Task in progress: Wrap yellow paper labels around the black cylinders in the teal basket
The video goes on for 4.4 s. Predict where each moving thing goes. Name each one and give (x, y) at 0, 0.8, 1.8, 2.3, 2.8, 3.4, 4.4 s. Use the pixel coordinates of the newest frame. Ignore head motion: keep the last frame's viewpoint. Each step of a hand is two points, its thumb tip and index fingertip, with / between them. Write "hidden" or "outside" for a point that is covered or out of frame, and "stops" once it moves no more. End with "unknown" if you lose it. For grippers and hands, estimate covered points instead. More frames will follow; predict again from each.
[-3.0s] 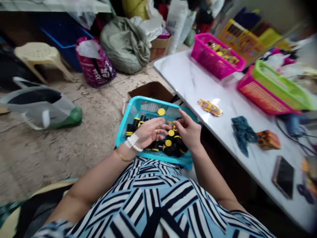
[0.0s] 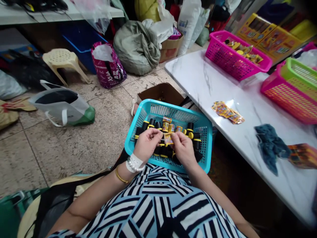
black cylinder with yellow cap: hidden hidden hidden (167, 149) (171, 138) (186, 145) (186, 151)
yellow paper label: (168, 138) (168, 137) (157, 137) (157, 137) (161, 139) (172, 141) (169, 143)
left hand: (165, 133)/(163, 137) (157, 135)/(158, 138) (157, 135)/(156, 139) (156, 134)/(155, 136) (160, 136)/(159, 137) (174, 140)/(171, 141) (166, 139)/(171, 143)
right hand: (172, 133)/(173, 143) (174, 135)/(174, 144) (167, 143)/(163, 140) (167, 152)/(164, 147) (174, 139)/(175, 134) (188, 150)/(194, 142) (190, 157)/(193, 149)

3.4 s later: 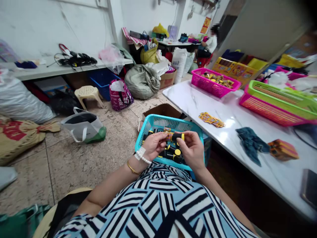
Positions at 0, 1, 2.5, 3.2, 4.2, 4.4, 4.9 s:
black cylinder with yellow cap: (178, 137) (177, 138) (169, 146) (168, 145) (169, 148) (170, 150) (176, 123)
yellow paper label: (169, 136) (167, 137) (167, 145) (167, 145) (168, 148) (169, 149) (175, 123)
left hand: (170, 134)/(168, 136) (165, 136)/(168, 137) (172, 145)/(171, 143) (172, 145)/(171, 143) (168, 140)/(167, 149) (170, 145)/(168, 150) (163, 141)/(167, 143)
right hand: (178, 139)/(183, 135) (180, 142)/(183, 140) (172, 151)/(172, 145) (170, 149)/(173, 146) (170, 151)/(170, 146) (170, 151)/(170, 146) (183, 127)/(182, 123)

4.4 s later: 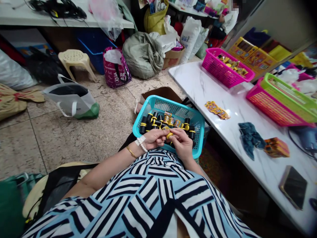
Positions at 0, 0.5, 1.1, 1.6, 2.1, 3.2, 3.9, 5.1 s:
black cylinder with yellow cap: (169, 135) (178, 108) (176, 117) stops
yellow paper label: (168, 134) (177, 108) (176, 117) stops
dark blue cloth: (251, 138) (251, 138) (248, 131) (238, 135) stops
left hand: (171, 131)/(168, 135) (163, 125)/(167, 127) (164, 127)/(167, 128) (161, 121)/(161, 125) (160, 122)/(160, 124) (167, 126)/(164, 128) (164, 122)/(164, 127) (163, 126)/(163, 126)
right hand: (170, 137)/(171, 132) (186, 113)/(186, 108) (240, 136)/(240, 136) (187, 132)/(188, 134) (172, 129)/(171, 127) (166, 138)/(163, 133) (174, 125)/(174, 135) (187, 119)/(187, 115)

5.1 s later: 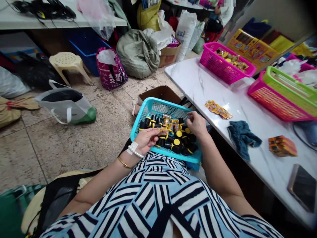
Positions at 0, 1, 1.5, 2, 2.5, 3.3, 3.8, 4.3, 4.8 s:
black cylinder with yellow cap: (190, 119) (171, 130) (171, 128) (167, 133) (169, 133) (166, 134) (162, 134) (162, 136) (163, 134)
yellow paper label: (163, 132) (162, 130) (161, 130) (160, 131) (161, 131) (158, 132) (155, 133) (159, 135) (162, 134)
left hand: (161, 131)/(162, 131) (160, 129)/(160, 129) (160, 128)/(159, 129) (159, 128)/(159, 129) (160, 127)/(159, 130) (164, 134)/(162, 132) (165, 131)/(164, 134) (166, 135)/(164, 136) (163, 132)/(161, 134)
right hand: (186, 120)/(186, 116) (173, 135)/(172, 128) (171, 133)/(172, 126) (169, 136)/(170, 132) (168, 136)/(169, 130) (167, 139)/(167, 128) (163, 140)/(162, 131) (164, 141)/(164, 135) (166, 139)/(167, 134)

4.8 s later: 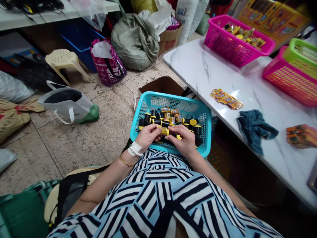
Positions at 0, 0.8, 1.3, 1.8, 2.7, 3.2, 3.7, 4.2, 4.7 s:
black cylinder with yellow cap: (164, 132) (163, 132) (166, 134) (165, 131) (165, 130) (170, 126) (171, 127) (170, 129) (169, 132)
yellow paper label: (163, 132) (162, 131) (165, 134) (164, 131) (164, 129) (169, 125) (170, 126) (168, 127) (168, 132)
left hand: (164, 129)/(162, 131) (167, 134)/(165, 130) (166, 129)/(162, 136) (169, 129)/(165, 130) (170, 132)/(167, 127) (170, 122)/(164, 124) (171, 121)/(164, 122) (174, 126)/(172, 130) (168, 123)/(167, 133)
right hand: (167, 137)/(168, 131) (167, 137)/(169, 131) (170, 139)/(169, 133) (169, 136)/(168, 132) (168, 136)/(170, 131) (173, 133)/(175, 128) (174, 132)/(176, 127) (172, 134)/(174, 128) (169, 137)/(171, 134)

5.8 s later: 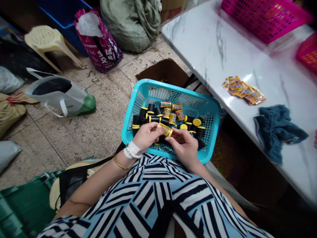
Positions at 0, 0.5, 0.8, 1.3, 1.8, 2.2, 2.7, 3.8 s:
black cylinder with yellow cap: (166, 130) (166, 134) (166, 129) (167, 134) (165, 131) (166, 131) (165, 131) (162, 136)
yellow paper label: (165, 129) (166, 133) (165, 129) (166, 132) (164, 131) (165, 130) (164, 131) (162, 135)
left hand: (169, 128)/(166, 131) (172, 136)/(172, 133) (169, 129)/(166, 129) (171, 130)/(169, 135) (167, 127)/(167, 128) (168, 133)/(169, 128) (167, 127)/(165, 130) (166, 125)/(163, 137)
right hand: (168, 137)/(172, 131) (171, 134)/(167, 140) (166, 141)/(171, 131) (170, 140)/(171, 139) (169, 138)/(170, 131) (169, 136)/(170, 130) (166, 137)/(169, 129) (167, 140)/(166, 137)

